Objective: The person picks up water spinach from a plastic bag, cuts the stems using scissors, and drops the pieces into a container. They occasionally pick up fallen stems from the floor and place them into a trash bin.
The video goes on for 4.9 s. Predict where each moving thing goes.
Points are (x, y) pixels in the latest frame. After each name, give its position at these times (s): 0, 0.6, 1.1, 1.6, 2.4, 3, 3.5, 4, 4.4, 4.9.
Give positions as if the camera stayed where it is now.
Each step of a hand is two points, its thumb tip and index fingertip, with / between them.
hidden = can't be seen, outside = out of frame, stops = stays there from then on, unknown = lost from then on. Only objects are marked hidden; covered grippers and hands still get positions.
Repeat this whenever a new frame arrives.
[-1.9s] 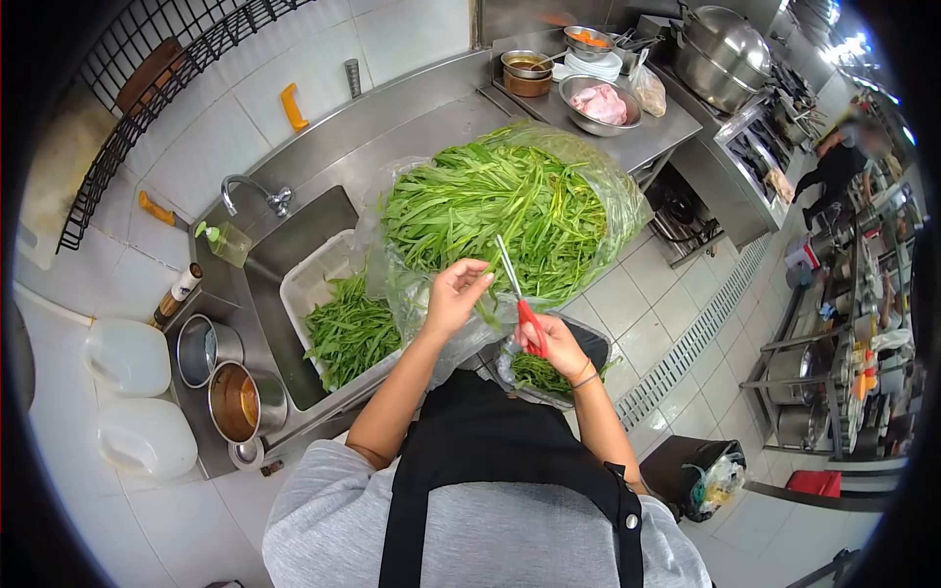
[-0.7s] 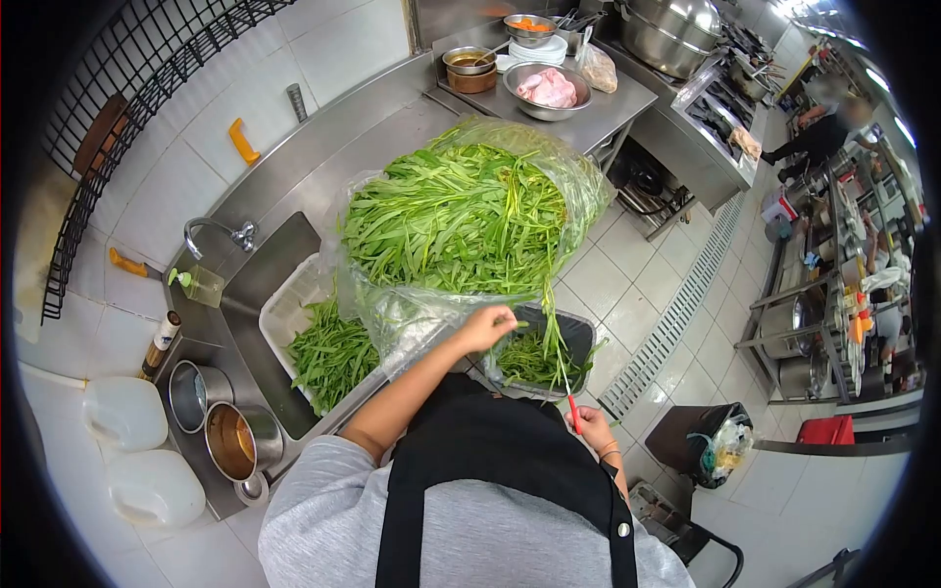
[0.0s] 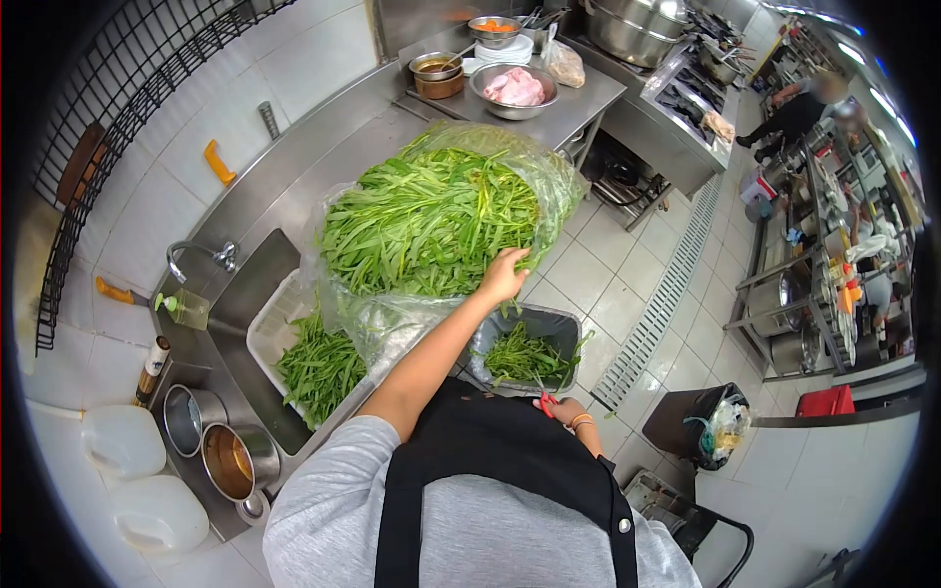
red-handled scissors: (547, 403) (580, 365) (589, 373) (551, 345) (500, 347) (504, 360) (510, 356) (512, 351) (535, 363) (566, 361)
thin leafy water spinach stalk: (518, 276) (563, 288) hidden hidden hidden hidden hidden hidden hidden hidden
slender water spinach stalk: hidden hidden hidden hidden hidden (312, 283) (282, 268) (362, 302) (524, 264) (554, 283)
left hand: (527, 269)/(529, 251) (518, 280)/(526, 268) (436, 299)/(436, 285) (403, 219)/(399, 213) (363, 156)/(352, 149) (325, 292)/(320, 289) (315, 287)/(300, 288) (364, 267)/(356, 254) (494, 294)/(493, 282) (531, 296)/(528, 280)
right hand: (537, 400)/(557, 416) (573, 378)/(576, 392) (578, 379)/(590, 394) (543, 363)/(558, 371) (497, 368)/(510, 373) (501, 380)/(514, 385) (504, 377)/(517, 382) (505, 380)/(517, 378) (533, 387)/(532, 395) (569, 380)/(554, 398)

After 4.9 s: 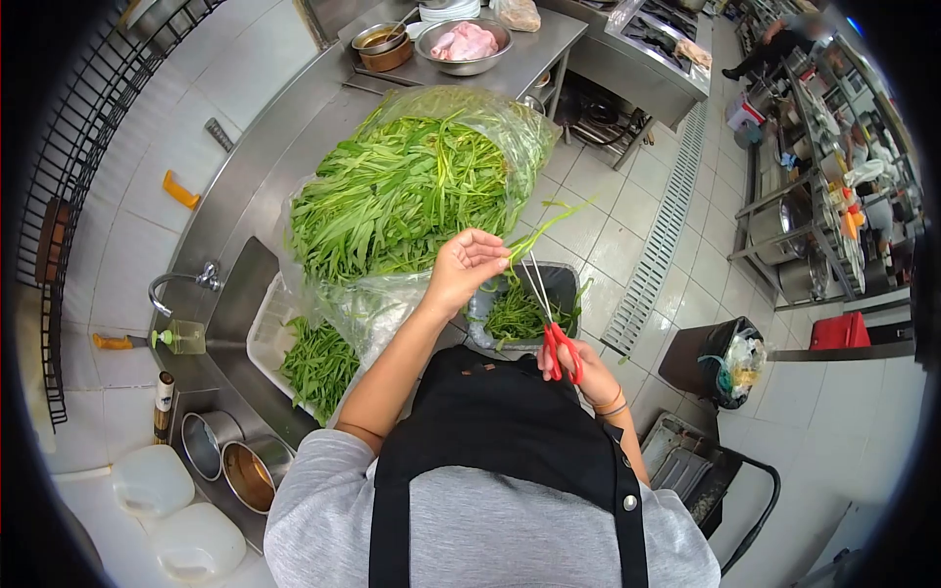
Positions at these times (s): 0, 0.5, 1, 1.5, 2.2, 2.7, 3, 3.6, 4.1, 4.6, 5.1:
red-handled scissors: (551, 326) (553, 331) (553, 323) (537, 321) (479, 281) (503, 303) (539, 311) (562, 247) (546, 238) (554, 244) (573, 251)
slender water spinach stalk: (526, 243) (530, 298) hidden hidden hidden hidden hidden hidden hidden hidden hidden
yellowish branched water spinach stalk: hidden hidden hidden hidden (452, 204) (432, 208) (408, 193) (452, 222) (505, 239) (516, 253) (536, 248)
left hand: (504, 261)/(499, 243) (525, 305)/(521, 290) (393, 206)/(379, 195) (421, 257)/(405, 248) (474, 232)/(461, 217) (430, 186)/(420, 186) (383, 169)/(382, 174) (430, 166)/(427, 173) (515, 245)/(511, 240) (511, 231)/(504, 235) (537, 243)/(518, 247)
right hand: (556, 347)/(545, 367) (550, 334)/(547, 362) (552, 324)/(547, 353) (533, 325)/(535, 352) (469, 279)/(484, 304) (495, 306)/(506, 331) (536, 308)/(533, 338) (526, 275)/(527, 271) (516, 266)/(517, 261) (529, 267)/(527, 267) (551, 271)/(545, 268)

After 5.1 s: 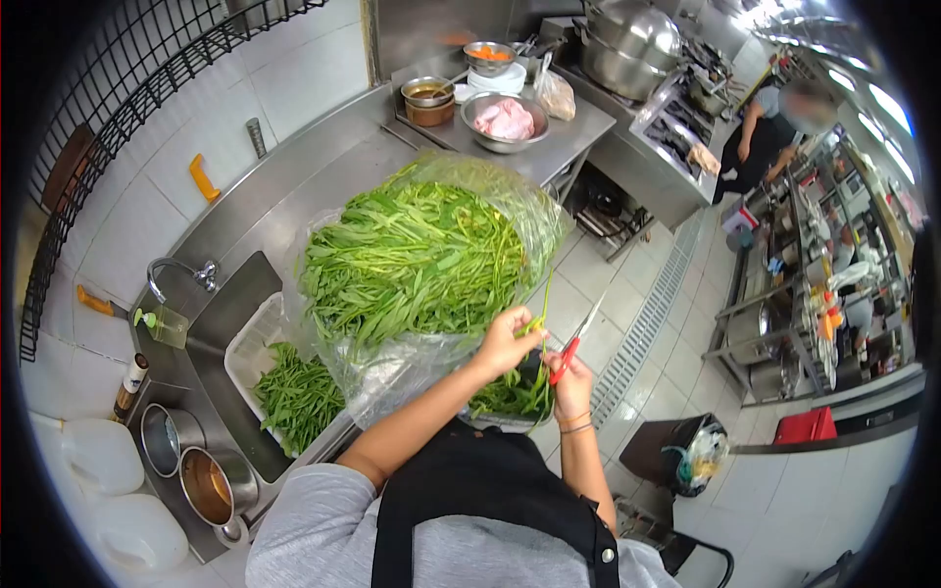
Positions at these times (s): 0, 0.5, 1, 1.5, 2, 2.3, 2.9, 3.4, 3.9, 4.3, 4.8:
red-handled scissors: (573, 343) (652, 389) (590, 382) (544, 354) (582, 342) (561, 381) (502, 404) (479, 411) (482, 416) (471, 417) (464, 384)
yellowish branched water spinach stalk: (541, 335) (530, 362) (554, 394) hidden hidden hidden hidden hidden hidden hidden hidden
bunch of long water spinach stalks: hidden hidden hidden hidden hidden (367, 276) (407, 164) (414, 216) (418, 150) (384, 231) (426, 274)
left hand: (545, 332)/(527, 332) (540, 364)/(524, 367) (563, 387)/(558, 386) (296, 356)/(297, 357) (270, 318)/(254, 311) (370, 275)/(368, 267) (414, 174)/(407, 157) (411, 220)/(413, 210) (401, 148)/(399, 126) (377, 233)/(388, 222) (430, 268)/(424, 261)
right hand: (551, 358)/(545, 354) (642, 376)/(640, 381) (570, 383)/(567, 379) (519, 362)/(511, 364) (586, 333)/(567, 344) (585, 372)/(553, 389) (498, 422)/(488, 445) (477, 428)/(474, 452) (480, 435)/(480, 459) (466, 434)/(469, 456) (472, 420)/(461, 439)

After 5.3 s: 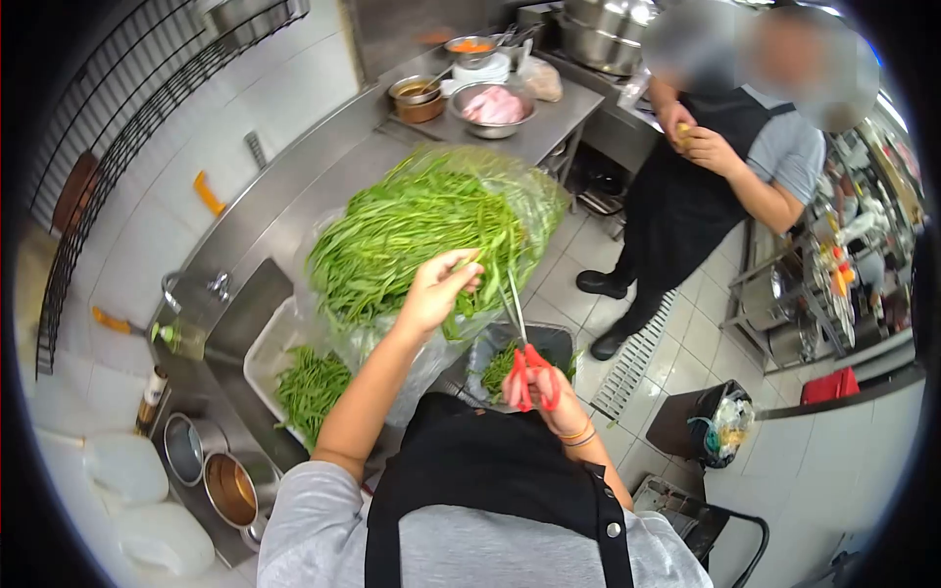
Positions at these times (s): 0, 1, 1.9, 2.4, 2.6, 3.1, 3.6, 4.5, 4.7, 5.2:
red-handled scissors: (525, 348) (521, 346) (549, 367) (564, 374) (567, 377) (519, 360) (525, 352) (495, 363) stops
bunch of long water spinach stalks: (485, 268) (479, 331) hidden hidden hidden hidden hidden hidden hidden hidden
small water spinach sprig: hidden hidden (476, 265) (468, 294) (331, 321) hidden hidden hidden hidden hidden
left hand: (473, 265)/(480, 252) (492, 336)/(491, 333) (474, 277)/(477, 270) (477, 296)/(471, 287) (340, 320)/(329, 308) (395, 243)/(394, 235) (405, 243)/(400, 233) (407, 257)/(396, 248) stops
right hand: (530, 381)/(519, 403) (539, 350)/(528, 393) (548, 380)/(560, 395) (559, 384)/(563, 405) (565, 386)/(568, 409) (516, 370)/(525, 390) (521, 362)/(530, 388) (490, 367)/(497, 387) (495, 365)/(505, 388) (496, 374)/(507, 399)

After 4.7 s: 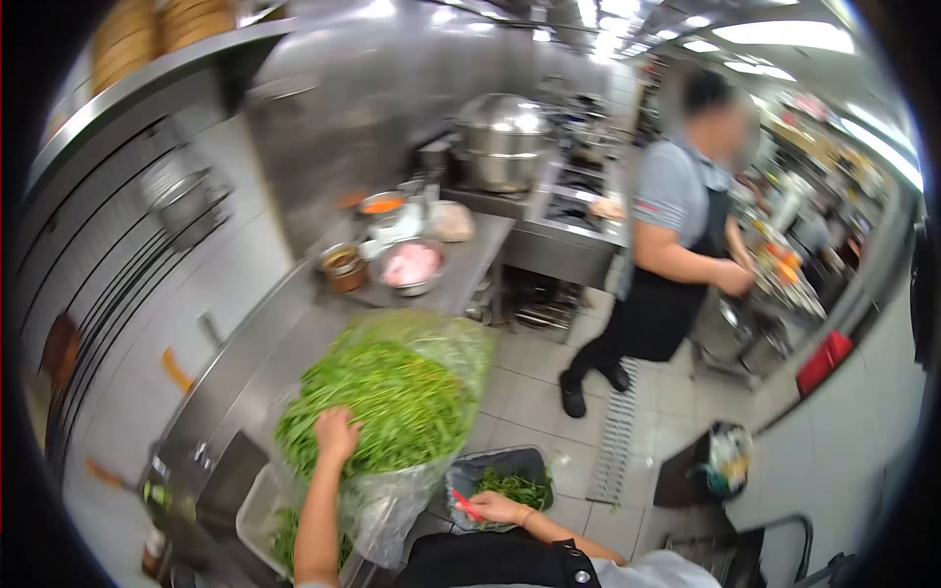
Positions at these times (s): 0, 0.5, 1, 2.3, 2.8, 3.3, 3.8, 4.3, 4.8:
red-handled scissors: (460, 501) (464, 503) (465, 503) (473, 507) (414, 477) (390, 457) (417, 470) (437, 477) (436, 480)
bunch of leafy water spinach stalks: hidden hidden (354, 420) (269, 364) (311, 392) (338, 457) (362, 480) (378, 476) (382, 482)
left hand: (361, 425)/(350, 419) (356, 425)/(348, 420) (354, 427)/(346, 421) (282, 365)/(276, 357) (312, 406)/(314, 381) (331, 436)/(339, 424) (358, 473)/(357, 463) (362, 478)/(368, 476) (365, 479)/(372, 476)
right hand: (458, 501)/(475, 517) (461, 508)/(480, 525) (461, 512)/(483, 527) (470, 513)/(484, 528) (425, 484)/(436, 511) (407, 458)/(414, 495) (416, 478)/(428, 506) (435, 482)/(445, 512) (433, 485)/(443, 515)

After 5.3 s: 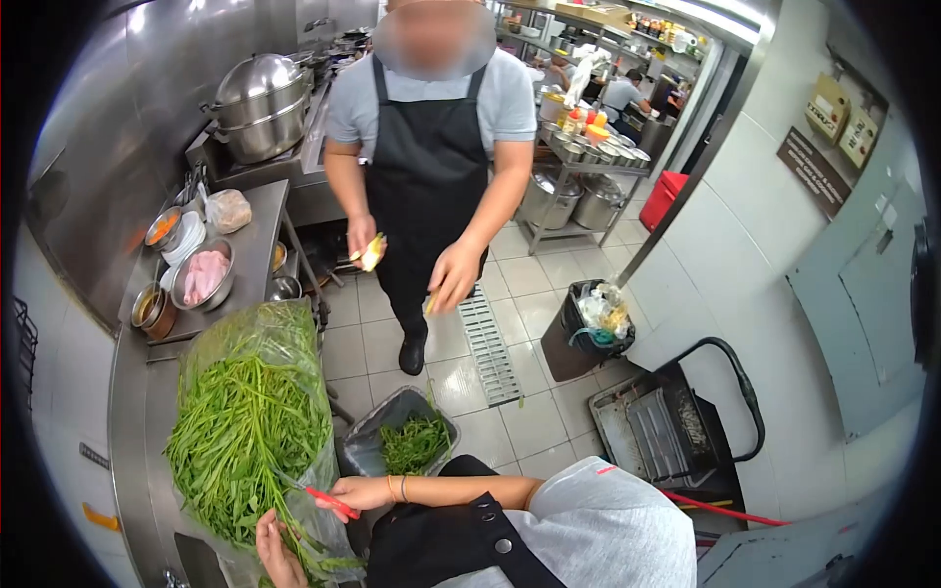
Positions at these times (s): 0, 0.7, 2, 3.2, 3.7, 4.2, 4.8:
red-handled scissors: (315, 494) (321, 493) (338, 471) (407, 447) (372, 464) (323, 475) (306, 484)
bunch of leafy water spinach stalks: (288, 519) (226, 562) (313, 494) outside stops
long green water spinach stalk: hidden hidden hidden hidden (267, 450) (236, 456) (228, 480)
left hand: (269, 524)/(271, 513) (270, 527)/(269, 514) (324, 476)/(337, 477) (233, 579)/(212, 583) (280, 468)/(269, 466) (230, 462)/(229, 454) (232, 476)/(226, 477)
right hand: (317, 502)/(350, 520) (335, 499)/(361, 515) (352, 479)/(378, 466) (415, 451)/(438, 459) (388, 473)/(409, 481) (330, 483)/(355, 493) (318, 489)/(346, 509)

